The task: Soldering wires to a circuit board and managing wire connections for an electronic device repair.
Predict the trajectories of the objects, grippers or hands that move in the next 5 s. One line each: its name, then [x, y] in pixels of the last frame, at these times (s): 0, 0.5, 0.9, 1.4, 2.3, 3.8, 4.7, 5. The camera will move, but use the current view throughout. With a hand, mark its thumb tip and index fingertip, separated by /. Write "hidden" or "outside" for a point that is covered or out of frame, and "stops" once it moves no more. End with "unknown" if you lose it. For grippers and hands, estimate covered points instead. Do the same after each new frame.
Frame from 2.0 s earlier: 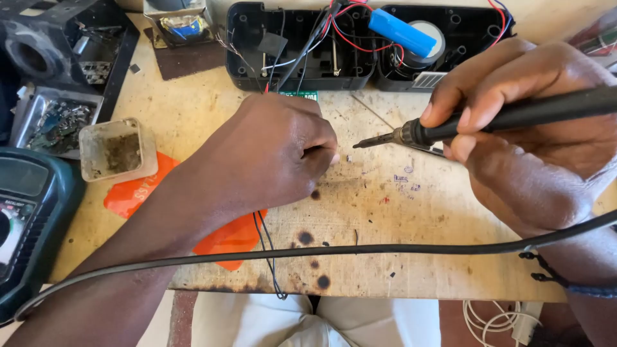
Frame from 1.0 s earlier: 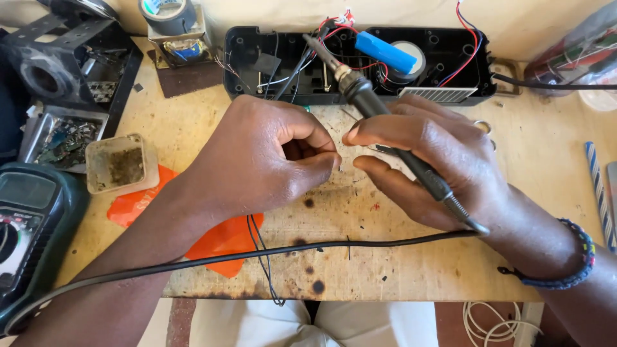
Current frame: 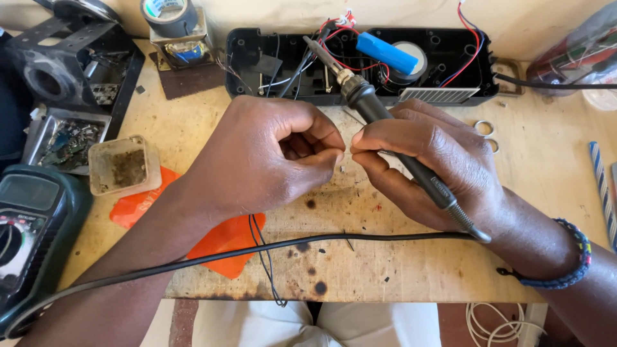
black soldering iron: [390, 130] [458, 115] [491, 101] [482, 117] [466, 125] [464, 141] [461, 147] [462, 150]
left hand: [328, 158]/[342, 159] [317, 175]/[313, 182] [315, 177]/[310, 182] [317, 180]/[311, 182] [317, 175]/[316, 179] [312, 175]/[308, 179] [310, 174]/[305, 180] [307, 175]/[302, 179]
right hand: [358, 149]/[366, 137] [478, 160]/[429, 49] [419, 113]/[451, 74] [422, 133]/[447, 113] [410, 127]/[440, 110] [397, 139]/[425, 130] [389, 145]/[419, 135] [394, 146]/[423, 139]

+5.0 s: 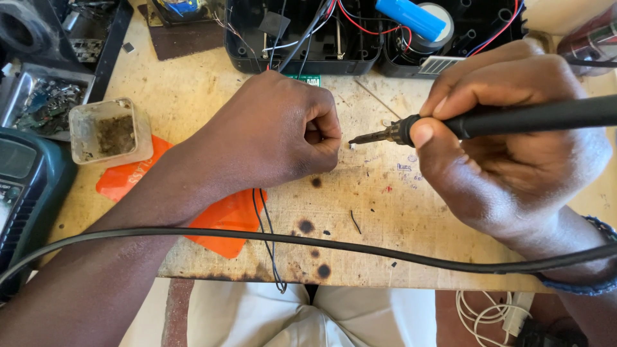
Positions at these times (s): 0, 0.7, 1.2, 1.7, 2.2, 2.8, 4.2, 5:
black soldering iron: [501, 120] [502, 122] [501, 122] [499, 121] [496, 129] [460, 61] [489, 70] [492, 72]
tiny silver USB connector: [352, 146] [352, 146] [352, 146] [352, 146] [352, 146] [376, 93] [403, 120] [404, 127]
left hand: [313, 150]/[308, 153] [319, 150]/[317, 157] [320, 150]/[321, 154] [316, 148]/[314, 153] [320, 143]/[310, 148] [339, 96]/[336, 107] [362, 111]/[366, 127] [390, 131]/[379, 124]
right hand: [419, 115]/[454, 108] [414, 117]/[452, 107] [414, 115]/[448, 108] [430, 113]/[475, 96] [435, 125]/[504, 90] [382, 123]/[411, 52] [397, 142]/[447, 69] [399, 148]/[447, 75]

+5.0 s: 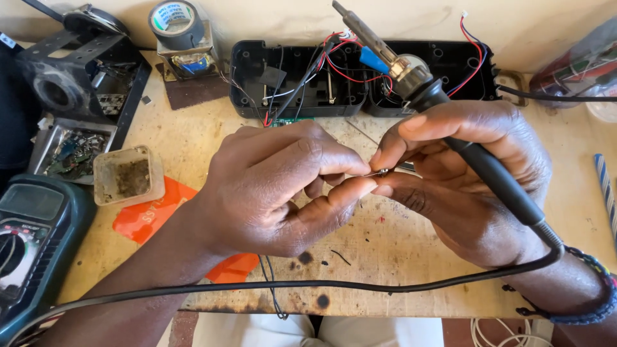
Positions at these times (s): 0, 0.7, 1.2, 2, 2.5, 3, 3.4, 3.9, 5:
black soldering iron: [451, 127] [453, 129] [458, 126] [457, 122] [440, 125] [445, 123] [442, 127] [450, 125] [383, 176]
tiny silver USB connector: [382, 173] [385, 176] [388, 170] [387, 166] [382, 171] [373, 169] [374, 173] [377, 173] [346, 187]
left hand: [368, 180]/[357, 174] [367, 178]/[359, 176] [349, 161]/[350, 173] [342, 150]/[349, 164] [357, 164]/[354, 167] [347, 161]/[339, 178] [347, 164]/[342, 181] [344, 157]/[340, 173] [215, 32]/[218, 58]
right hand: [381, 190]/[414, 131] [380, 194]/[417, 134] [385, 191]/[421, 130] [383, 185]/[419, 127] [376, 194]/[407, 133] [376, 192]/[409, 125] [374, 191]/[404, 130] [377, 193]/[411, 132] [349, 196]/[334, 182]

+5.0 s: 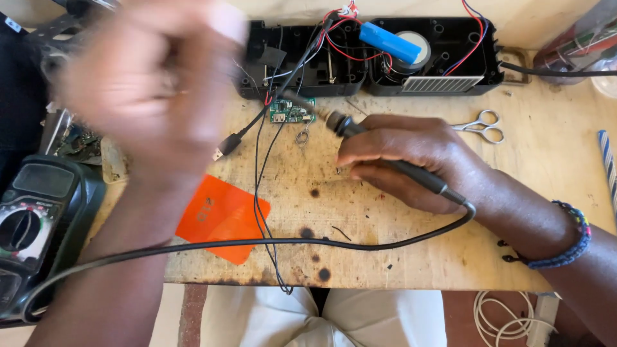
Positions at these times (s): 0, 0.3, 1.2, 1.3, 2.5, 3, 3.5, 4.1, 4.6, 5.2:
black soldering iron: [384, 152] [481, 86] [467, 77] [466, 78] [438, 90] [408, 99] [441, 74] [435, 91] [428, 92] [423, 96]
left hand: [218, 9]/[221, 35] [227, 1]/[245, 32] [340, 110]/[331, 110] [340, 108]/[326, 109] [344, 100]/[327, 107] [355, 103]/[347, 106] [376, 107]/[374, 120] [379, 120]/[374, 121] [373, 118]/[372, 118] [364, 113]/[365, 127]
right hand: [351, 173]/[337, 159] [414, 83]/[431, 76] [411, 82]/[418, 69] [412, 79]/[417, 67] [384, 100]/[389, 85] [369, 112]/[369, 99] [381, 107]/[404, 80] [387, 100]/[391, 103] [387, 98]/[389, 105] [387, 105]/[386, 111]

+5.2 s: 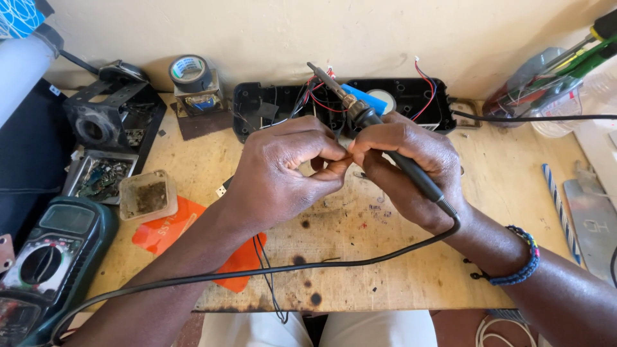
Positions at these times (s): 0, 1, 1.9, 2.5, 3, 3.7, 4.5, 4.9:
black soldering iron: [384, 143] [395, 138] [392, 140] [380, 144] [391, 140] [398, 130] [398, 130] [391, 138]
left hand: [341, 156]/[342, 166] [335, 159]/[337, 170] [337, 160]/[338, 167] [339, 162]/[337, 171] [329, 163]/[332, 170] [321, 167]/[321, 172] [330, 148]/[335, 139] [326, 167]/[326, 174]
right hand: [358, 149]/[357, 155] [356, 153]/[360, 138] [354, 153]/[358, 144] [353, 155]/[353, 159] [371, 145]/[359, 145] [362, 153]/[372, 137] [360, 155]/[370, 138] [353, 162]/[362, 140]

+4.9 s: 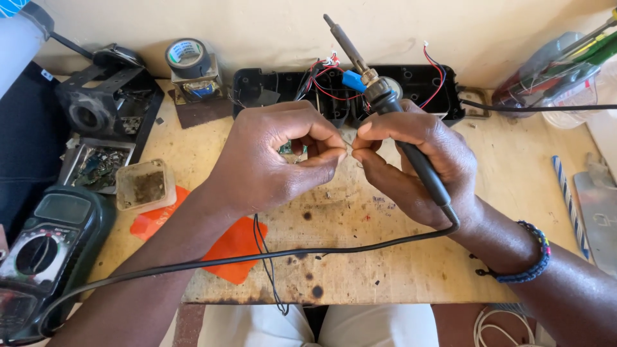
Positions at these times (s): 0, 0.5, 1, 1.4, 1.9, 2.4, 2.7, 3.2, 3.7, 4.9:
black soldering iron: [398, 127] [429, 125] [433, 134] [424, 141] [447, 134] [446, 149] [441, 162] [448, 170] [440, 173] [426, 175]
left hand: [329, 157]/[329, 165] [303, 191]/[305, 193] [309, 203]/[306, 207] [305, 192]/[314, 200] [310, 196]/[318, 203] [311, 202]/[311, 204] [318, 208]/[311, 205] [307, 197]/[302, 201] [312, 199]/[309, 207] [309, 195]/[309, 204]
right hand: [357, 152]/[368, 129] [414, 144]/[392, 78] [385, 138]/[390, 107] [393, 151]/[391, 115] [427, 131]/[422, 119] [410, 146]/[404, 140] [392, 154]/[396, 149] [389, 158]/[393, 157] [389, 166]/[390, 167] [374, 172]/[384, 171]

